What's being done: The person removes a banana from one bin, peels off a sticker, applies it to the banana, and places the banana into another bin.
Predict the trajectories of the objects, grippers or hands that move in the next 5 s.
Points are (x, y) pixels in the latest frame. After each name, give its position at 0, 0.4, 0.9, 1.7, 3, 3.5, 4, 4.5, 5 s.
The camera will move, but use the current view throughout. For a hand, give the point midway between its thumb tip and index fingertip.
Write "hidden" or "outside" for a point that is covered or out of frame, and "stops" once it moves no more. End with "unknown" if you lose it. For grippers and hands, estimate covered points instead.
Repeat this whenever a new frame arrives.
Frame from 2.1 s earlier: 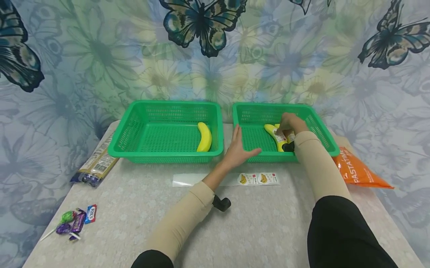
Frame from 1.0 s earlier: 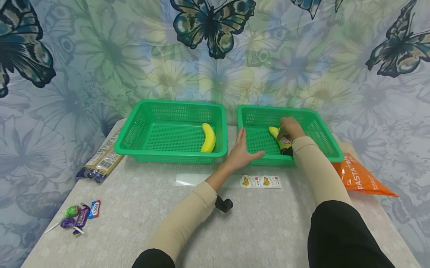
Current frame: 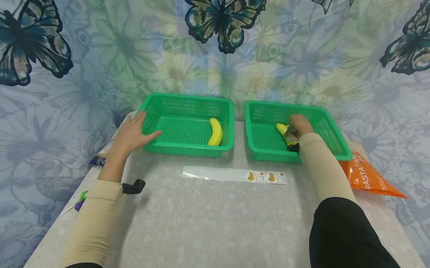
yellow banana: (217, 132) (217, 132) (217, 132) (215, 132) (234, 144) (252, 204) (252, 213) stops
left hand: (150, 121) (140, 124) (140, 124) (139, 124) (140, 124) (140, 124) (187, 142) (229, 188) unknown
right hand: (282, 134) (280, 131) (236, 116) (207, 123) (225, 133) (242, 186) (243, 196) (243, 196) (246, 177)

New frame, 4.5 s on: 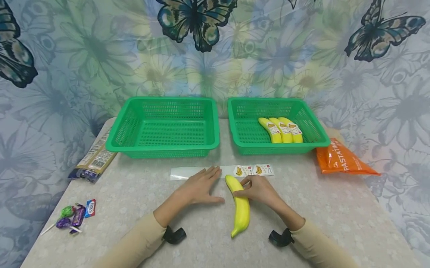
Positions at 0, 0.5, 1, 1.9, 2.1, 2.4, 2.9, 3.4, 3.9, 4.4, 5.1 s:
white sticker with banana picture: (244, 170) (244, 170) (241, 172) (249, 176) (253, 182) (253, 184) (249, 193) (241, 197) stops
right hand: (231, 190) (233, 171) (231, 169) (247, 177) (250, 177) (252, 177) (246, 185) (238, 190) (238, 190) (238, 191) (239, 194)

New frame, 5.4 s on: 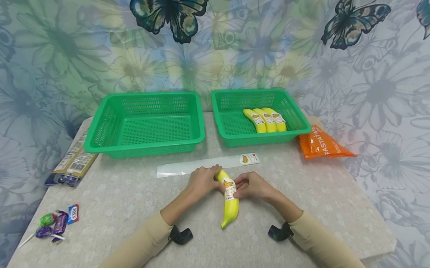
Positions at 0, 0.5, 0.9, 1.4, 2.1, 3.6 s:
yellow banana: (231, 198) (231, 198) (230, 197) (231, 198) (238, 207) hidden
white sticker with banana picture: (230, 190) (229, 190) (229, 189) (229, 190) (236, 198) hidden
left hand: (219, 179) (218, 178) (218, 178) (215, 161) (226, 122) unknown

